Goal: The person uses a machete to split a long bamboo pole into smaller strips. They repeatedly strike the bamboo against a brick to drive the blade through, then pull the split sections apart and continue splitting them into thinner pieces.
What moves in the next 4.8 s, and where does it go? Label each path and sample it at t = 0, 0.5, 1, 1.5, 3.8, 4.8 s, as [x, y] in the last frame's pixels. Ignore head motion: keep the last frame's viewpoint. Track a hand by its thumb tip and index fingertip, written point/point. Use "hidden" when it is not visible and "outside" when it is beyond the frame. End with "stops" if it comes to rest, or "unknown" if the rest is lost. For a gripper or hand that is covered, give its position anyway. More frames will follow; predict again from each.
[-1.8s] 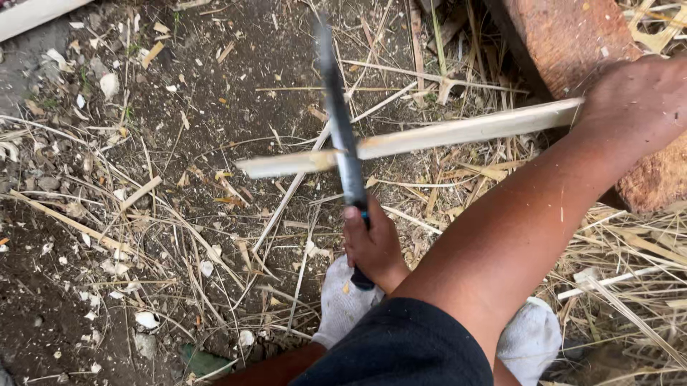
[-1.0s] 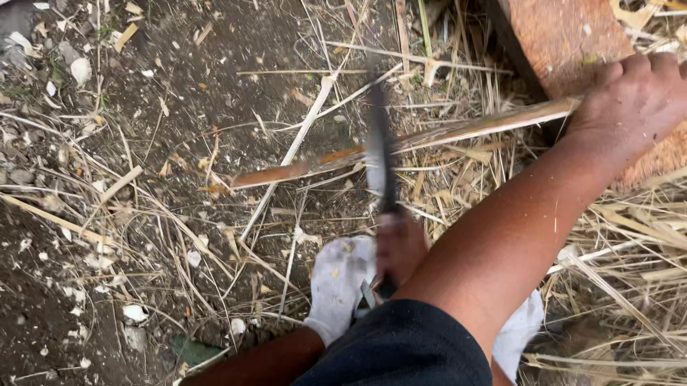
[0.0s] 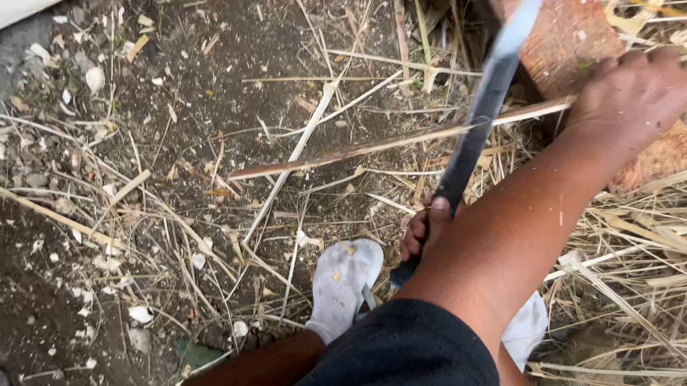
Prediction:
machete with a blue and black handle: [474, 134] [329, 174] [294, 156] [226, 216] [279, 196] [427, 109]
long split bamboo strip: [456, 129] [459, 132] [452, 121] [456, 112] [463, 115] [466, 90]
left hand: [356, 260]/[363, 259] [354, 256]/[362, 259] [353, 266]/[356, 257] [596, 135]/[593, 93] [486, 181]/[489, 178] [680, 30]/outside
right hand: [420, 201]/[409, 205] [336, 228]/[334, 234] [301, 216]/[302, 220] [262, 266]/[270, 262] [645, 61]/[644, 48] [537, 52]/[528, 53]

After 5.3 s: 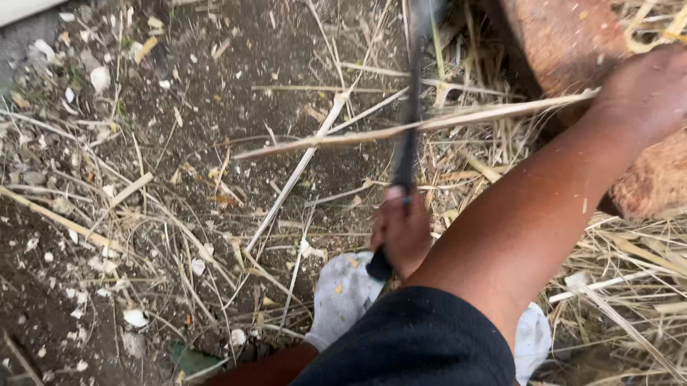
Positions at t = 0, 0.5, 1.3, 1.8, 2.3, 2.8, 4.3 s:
machete with a blue and black handle: [409, 129] [249, 211] [323, 166] [336, 162] [337, 152] [377, 142] outside
long split bamboo strip: [462, 118] [465, 108] [461, 93] [471, 89] [468, 92] [468, 91] outside
left hand: [674, 83]/[678, 79] outside [650, 56]/[674, 9] [675, 61]/outside [682, 57]/[681, 0] [678, 50]/[684, 4] [400, 124]/[400, 110]
right hand: [385, 192]/[381, 198] [288, 251]/[291, 245] [337, 198]/[342, 197] [345, 199]/[350, 200] [354, 199]/[356, 195] [371, 194]/[368, 198] outside

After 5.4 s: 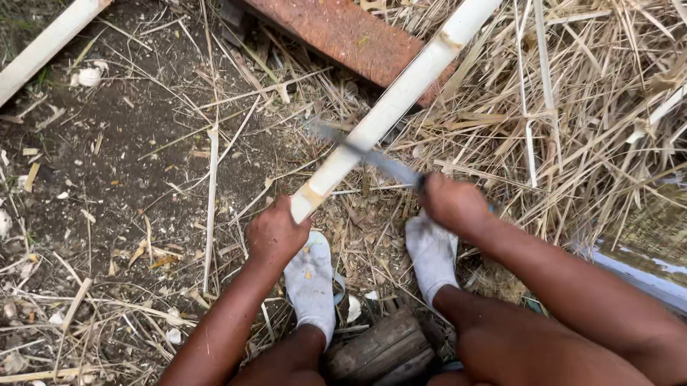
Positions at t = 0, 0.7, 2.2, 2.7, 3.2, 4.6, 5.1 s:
machete with a blue and black handle: [392, 167] [374, 176] [376, 163] [375, 178] [412, 116] [372, 172] [368, 195]
long split bamboo strip: [392, 105] [391, 114] [387, 121] [383, 127] [385, 132] [378, 130] [379, 129]
left hand: [307, 219]/[286, 203] [287, 256]/[269, 245] [293, 248]/[276, 244] [282, 257]/[265, 249] [276, 270]/[259, 265] [285, 266]/[268, 250] [277, 263]/[261, 246]
right hand: [418, 192]/[433, 186] [428, 169]/[446, 162] [406, 192]/[420, 188] [423, 167]/[436, 160] [441, 156]/[454, 153] [411, 206]/[423, 201] [429, 177]/[440, 172]

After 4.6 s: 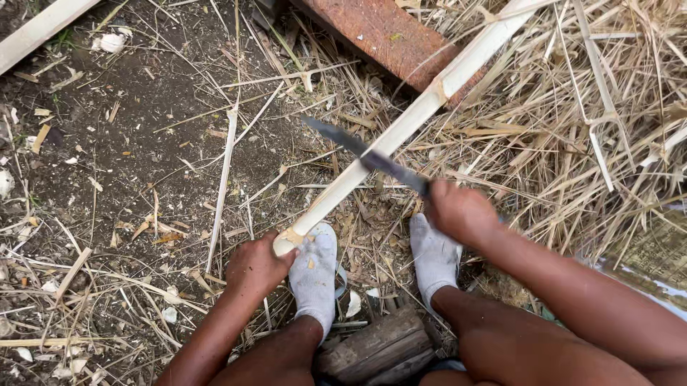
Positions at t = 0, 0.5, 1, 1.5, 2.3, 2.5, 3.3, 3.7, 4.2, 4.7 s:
machete with a blue and black handle: [392, 168] [384, 192] [567, 38] [625, 38] [460, 100] [406, 173] [427, 165] [438, 161] [418, 170] [588, 50]
long split bamboo strip: [403, 127] [403, 126] [391, 135] [395, 135] [413, 125] [407, 124] [375, 139] [400, 128] [398, 136] [390, 132]
left hand: [296, 254]/[278, 236] [287, 250]/[271, 231] [265, 263]/[251, 243] [259, 265]/[248, 253] [284, 234]/[276, 237] [272, 238]/[264, 233] [230, 270]/[211, 254] [267, 248]/[258, 230] [276, 258]/[265, 241] [268, 264]/[257, 254]
right hand: [428, 207]/[441, 203] [448, 179]/[458, 176] [549, 90]/[566, 97] [617, 73]/[637, 78] [480, 154]/[495, 159] [472, 168]/[482, 168] [597, 99]/[619, 101] [467, 191]/[474, 191] [451, 187]/[462, 187] [567, 99]/[581, 101]

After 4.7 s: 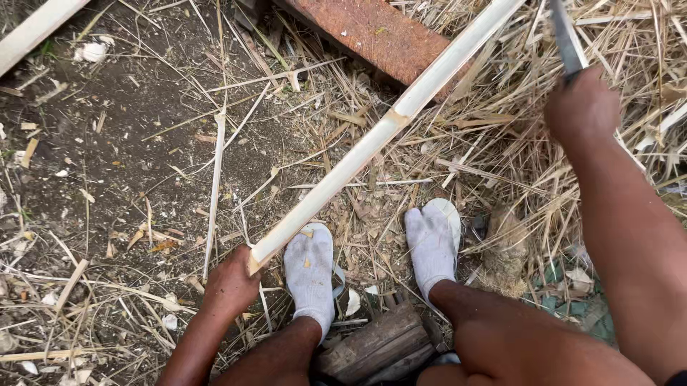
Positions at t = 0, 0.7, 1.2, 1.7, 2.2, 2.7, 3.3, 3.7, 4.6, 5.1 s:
machete with a blue and black handle: [568, 45] [370, 206] [535, 54] [449, 124] [377, 210] [458, 102] [473, 100] [413, 130] [505, 66] [427, 126]
long split bamboo strip: [378, 136] [385, 132] [365, 150] [338, 180] [343, 184] [321, 201] [332, 194] [332, 199] [326, 195] [364, 162]
left hand: [263, 275]/[252, 265] [273, 264]/[253, 247] [232, 295]/[229, 295] [304, 254]/[275, 215] [300, 248]/[285, 228] [266, 284]/[253, 267] [250, 288]/[237, 276] [275, 273]/[259, 265] [247, 301]/[235, 283] [283, 283]/[274, 267]
right hand: [551, 95]/[565, 95] [424, 195]/[437, 194] [520, 95]/[536, 109] [464, 161]/[478, 166] [434, 195]/[450, 207] [463, 152]/[480, 153] [499, 139]/[513, 150] [431, 173]/[447, 174] [516, 113]/[528, 122] [450, 172]/[470, 177]

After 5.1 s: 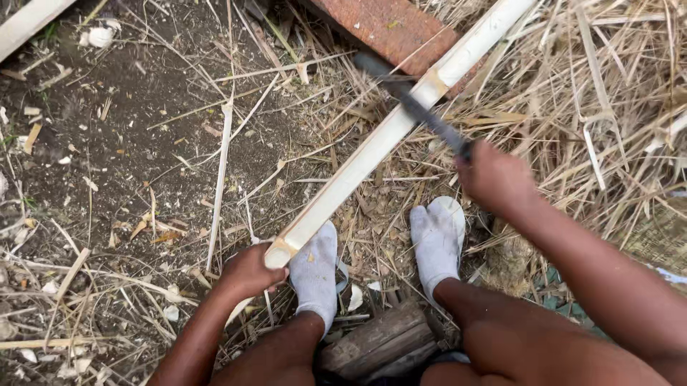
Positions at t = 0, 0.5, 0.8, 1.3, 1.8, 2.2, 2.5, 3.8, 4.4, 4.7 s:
machete with a blue and black handle: [432, 121] [388, 185] [461, 90] [536, 78] [437, 134] [442, 114] [546, 40] [442, 107] [469, 93] [539, 71]
long split bamboo strip: [367, 157] [344, 190] [340, 186] [316, 188] [322, 191] [333, 183] [319, 181] [322, 192] [309, 185] [333, 184]
left hand: [283, 275]/[274, 260] [284, 273]/[269, 255] [266, 284]/[251, 264] [237, 265]/[225, 252] [259, 251]/[251, 251] [238, 266]/[224, 269] [221, 278]/[205, 272] [282, 258]/[260, 250] [245, 282]/[230, 269] [258, 274]/[243, 261]
right hand: [453, 168]/[473, 173] [432, 182]/[449, 188] [477, 129]/[491, 136] [535, 108]/[550, 109] [454, 169]/[468, 175] [477, 133]/[496, 140] [550, 95]/[573, 88] [457, 153]/[471, 168] [492, 135]/[509, 137] [544, 105]/[548, 132]

